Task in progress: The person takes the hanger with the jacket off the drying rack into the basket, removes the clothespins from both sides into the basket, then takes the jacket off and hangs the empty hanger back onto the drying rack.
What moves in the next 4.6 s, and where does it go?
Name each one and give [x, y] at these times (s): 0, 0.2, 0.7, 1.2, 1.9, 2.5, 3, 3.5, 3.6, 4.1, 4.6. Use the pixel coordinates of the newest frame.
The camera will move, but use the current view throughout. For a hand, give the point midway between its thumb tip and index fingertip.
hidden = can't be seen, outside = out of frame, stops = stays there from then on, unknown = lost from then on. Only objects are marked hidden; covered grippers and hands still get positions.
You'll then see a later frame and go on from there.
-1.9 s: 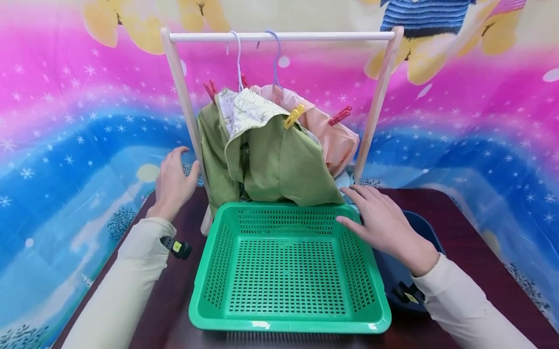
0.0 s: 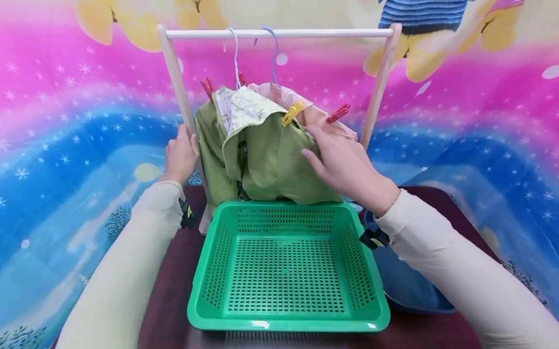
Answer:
white hanger: [238, 80] [238, 80] [238, 80] [238, 80] [238, 79] [241, 79] [249, 71] [248, 70] [248, 70] [250, 65] [255, 64]
yellow clothespin: [292, 113] [292, 113] [292, 113] [291, 115] [293, 114] [299, 113] [308, 107] [310, 104] [311, 104] [312, 100] [324, 103]
red clothespin: [208, 88] [208, 88] [208, 88] [208, 87] [207, 88] [208, 86] [213, 80] [212, 79] [212, 79] [212, 74] [215, 73]
right hand: [305, 141] [303, 139] [296, 152] [293, 148] [290, 140] [294, 127] [298, 131] [302, 132] [303, 132] [305, 130] [314, 131]

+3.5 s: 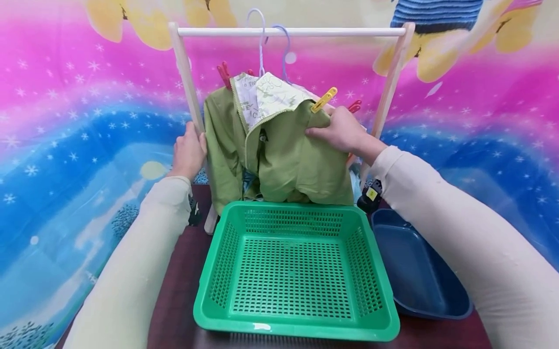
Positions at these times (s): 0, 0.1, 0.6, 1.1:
yellow clothespin: [324, 100] [325, 100] [326, 96] [338, 99]
right hand: [315, 130] [315, 129] [318, 127] [327, 128]

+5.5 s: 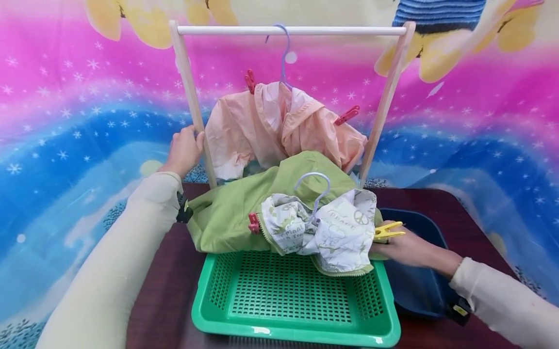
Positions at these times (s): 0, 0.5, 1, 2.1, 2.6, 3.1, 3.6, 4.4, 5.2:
white hanger: [314, 209] [310, 203] [309, 202] [307, 198] stops
yellow clothespin: [388, 231] [383, 227] [383, 227] [380, 222] [380, 217] [379, 215] [378, 224] stops
red clothespin: [254, 223] [253, 221] [252, 221] [253, 216] [254, 215] [252, 212] stops
left hand: [204, 132] [204, 130] [205, 135] [234, 188] [246, 236] [244, 233] [243, 225] stops
right hand: [366, 246] [364, 242] [363, 242] [371, 247] [365, 238] [366, 239] [371, 247] [381, 220] [387, 220]

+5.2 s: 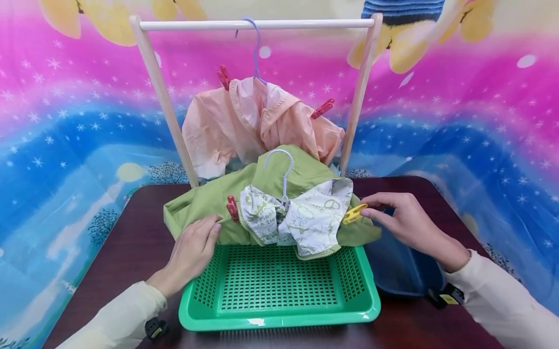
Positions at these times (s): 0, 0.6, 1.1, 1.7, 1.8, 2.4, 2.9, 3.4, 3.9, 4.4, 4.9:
yellow clothespin: [355, 213] [363, 209] [379, 200] [385, 195] [385, 195] [376, 200] [371, 206] [370, 209] hidden hidden hidden
right hand: [364, 210] [375, 204] [390, 196] [396, 195] [395, 196] [386, 197] [377, 204] [374, 211] [372, 214] [371, 218] [371, 210]

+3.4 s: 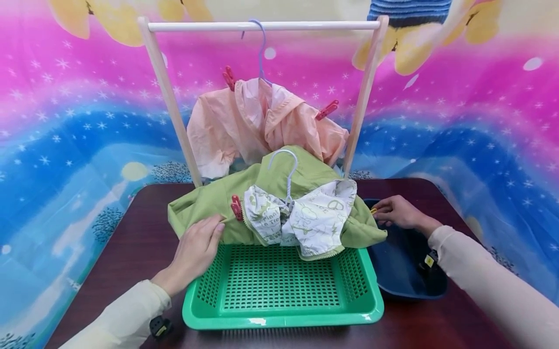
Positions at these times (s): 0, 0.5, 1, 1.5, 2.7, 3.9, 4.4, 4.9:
right hand: [377, 213] [376, 216] [374, 220] [375, 212] [371, 196] [336, 220] [315, 230] [289, 230]

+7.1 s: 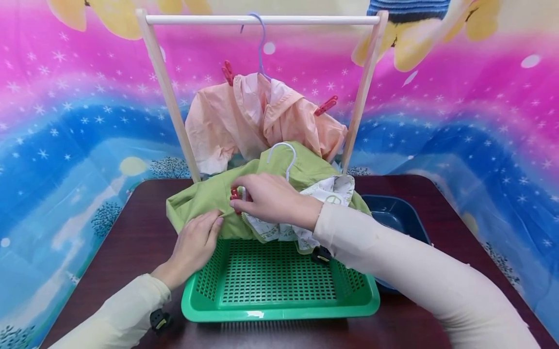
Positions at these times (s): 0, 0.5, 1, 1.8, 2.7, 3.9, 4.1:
red clothespin: [235, 198] [236, 201] [234, 202] [234, 197] [262, 199] [294, 189] [300, 184]
right hand: [233, 202] [236, 203] [236, 202] [234, 201] [262, 194] [301, 185] [309, 180]

